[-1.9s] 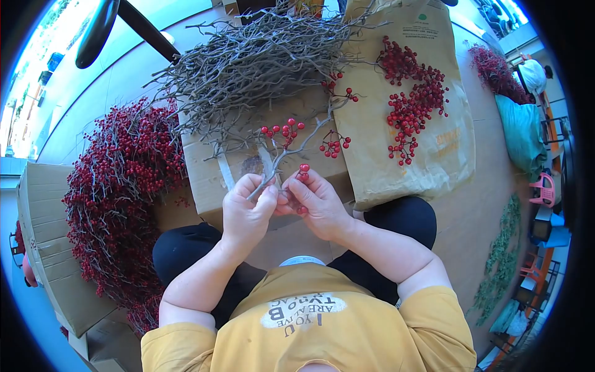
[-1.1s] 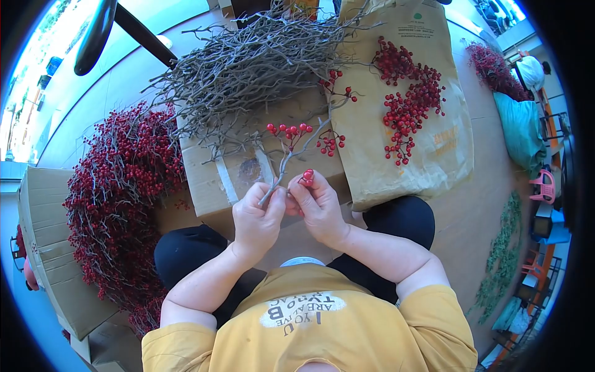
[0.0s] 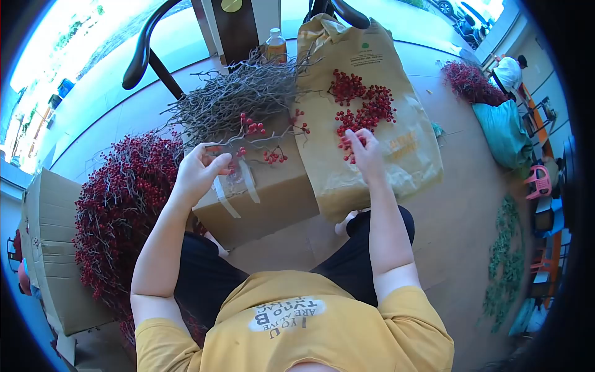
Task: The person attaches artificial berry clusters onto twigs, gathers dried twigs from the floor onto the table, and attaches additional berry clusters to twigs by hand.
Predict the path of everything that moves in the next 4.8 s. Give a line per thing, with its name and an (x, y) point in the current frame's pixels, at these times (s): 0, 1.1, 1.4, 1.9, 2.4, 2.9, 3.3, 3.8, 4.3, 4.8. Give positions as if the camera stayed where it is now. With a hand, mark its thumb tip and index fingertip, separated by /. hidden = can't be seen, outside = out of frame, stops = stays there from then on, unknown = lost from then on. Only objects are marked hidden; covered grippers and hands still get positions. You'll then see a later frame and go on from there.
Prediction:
gray twig with red berries: (256, 139) (118, 269) hidden hidden hidden hidden hidden hidden hidden hidden
gray forked twig: hidden hidden hidden hidden hidden (145, 97) (169, 116) (265, 169) (242, 171) (251, 184)
red berry cluster: (236, 160) (140, 304) hidden hidden hidden hidden hidden hidden hidden hidden
red berry cluster: hidden (297, 181) (297, 179) (295, 181) (297, 181) (282, 182) (278, 184) (278, 206) (275, 195) (264, 205)
left hand: (224, 152)/(222, 150) (135, 318)/(134, 313) (197, 333)/(192, 339) (213, 162)/(214, 156) (178, 117)/(174, 116) (162, 111)/(166, 110) (172, 130)/(178, 129) (259, 191)/(257, 183) (242, 181)/(245, 184) (245, 195)/(244, 190)
right hand: (347, 135)/(348, 141) (292, 155)/(286, 160) (301, 158)/(290, 169) (298, 154)/(289, 166) (297, 155)/(294, 165) (282, 158)/(279, 168) (276, 160)/(274, 169) (269, 185)/(265, 190) (281, 164)/(269, 183) (253, 193)/(255, 199)

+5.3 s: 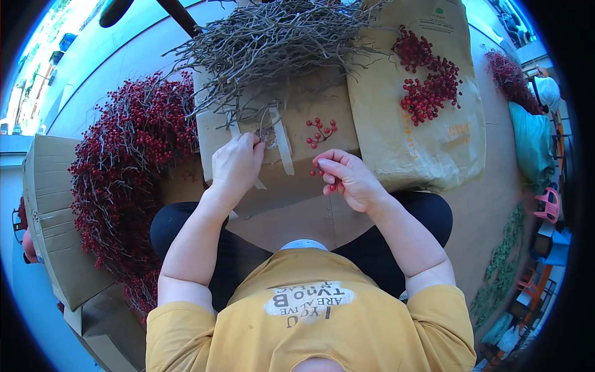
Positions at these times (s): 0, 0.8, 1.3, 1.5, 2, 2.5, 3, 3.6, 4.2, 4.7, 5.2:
gray forked twig: (259, 138) (282, 137) (292, 158) (298, 164) (299, 170) (278, 149) (237, 139) (257, 137) (265, 155) (269, 161) (277, 164)
red berry cluster: (323, 175) (310, 179) (304, 179) (305, 180) (310, 180) (295, 175) (240, 178) (251, 191) (263, 204) (270, 212) (283, 213)
red berry cluster: (321, 132) (321, 132) (321, 132) (321, 132) (321, 132) (321, 132) (326, 127) (346, 150) (322, 143) (302, 147) (309, 153)
left hand: (260, 144)/(254, 143) (287, 156)/(287, 159) (292, 171)/(286, 169) (290, 174)/(285, 172) (297, 182)/(292, 180) (278, 151)/(279, 136) (248, 141)/(247, 143) (263, 135)/(256, 135) (280, 162)/(279, 163) (286, 166)/(287, 172) (291, 166)/(290, 168)
right hand: (322, 161)/(317, 161) (313, 162)/(307, 157) (308, 176)/(309, 168) (308, 181)/(309, 172) (311, 183)/(314, 171) (301, 175)/(307, 157) (322, 137)/(331, 123) (334, 145)/(329, 145) (314, 149)/(307, 154) (306, 155)/(299, 159) (304, 157)/(303, 161)

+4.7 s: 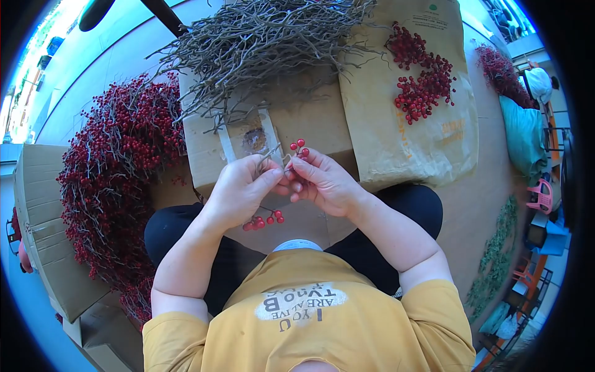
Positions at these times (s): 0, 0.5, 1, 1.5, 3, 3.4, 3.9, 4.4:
gray forked twig: (260, 167) (269, 170) (315, 133) (346, 144) (269, 47) (276, 68) (289, 98) (287, 94)
red berry cluster: (264, 220) (277, 220) (293, 149) (324, 113) (238, 19) (257, 39) (285, 103) (288, 105)
red berry cluster: (297, 156) (303, 162) (357, 117) (398, 110) outside (347, 37) (333, 61) (332, 61)
bunch of red berry clusters: hidden hidden hidden hidden (448, 95) (425, 75) (416, 89) (394, 110)
small red berry sprig: hidden hidden hidden hidden hidden hidden (348, 136) (313, 229)
left hand: (278, 172)/(280, 177) (284, 171)/(283, 173) (289, 177)/(303, 178) (314, 173)/(329, 177) (249, 125)/(254, 118) (240, 130)/(241, 125) (247, 147)/(244, 141) (258, 138)/(253, 137)
right hand: (299, 159)/(291, 164) (298, 162)/(296, 166) (361, 116)/(350, 118) (334, 154)/(319, 155) (399, 97)/(409, 89) (434, 77)/(436, 71) (433, 78)/(429, 74) (408, 92)/(406, 86)

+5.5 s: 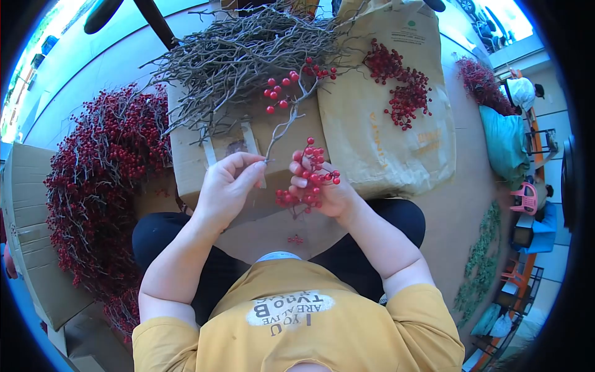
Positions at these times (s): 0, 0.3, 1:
gray forked twig: (293, 113) (307, 118) (317, 122)
red berry cluster: (280, 92) (295, 91) (298, 99)
bunch of red berry clusters: (309, 179) (311, 183) (319, 190)
left hand: (262, 164)/(265, 164) (279, 168)/(281, 169) (291, 172)/(295, 172)

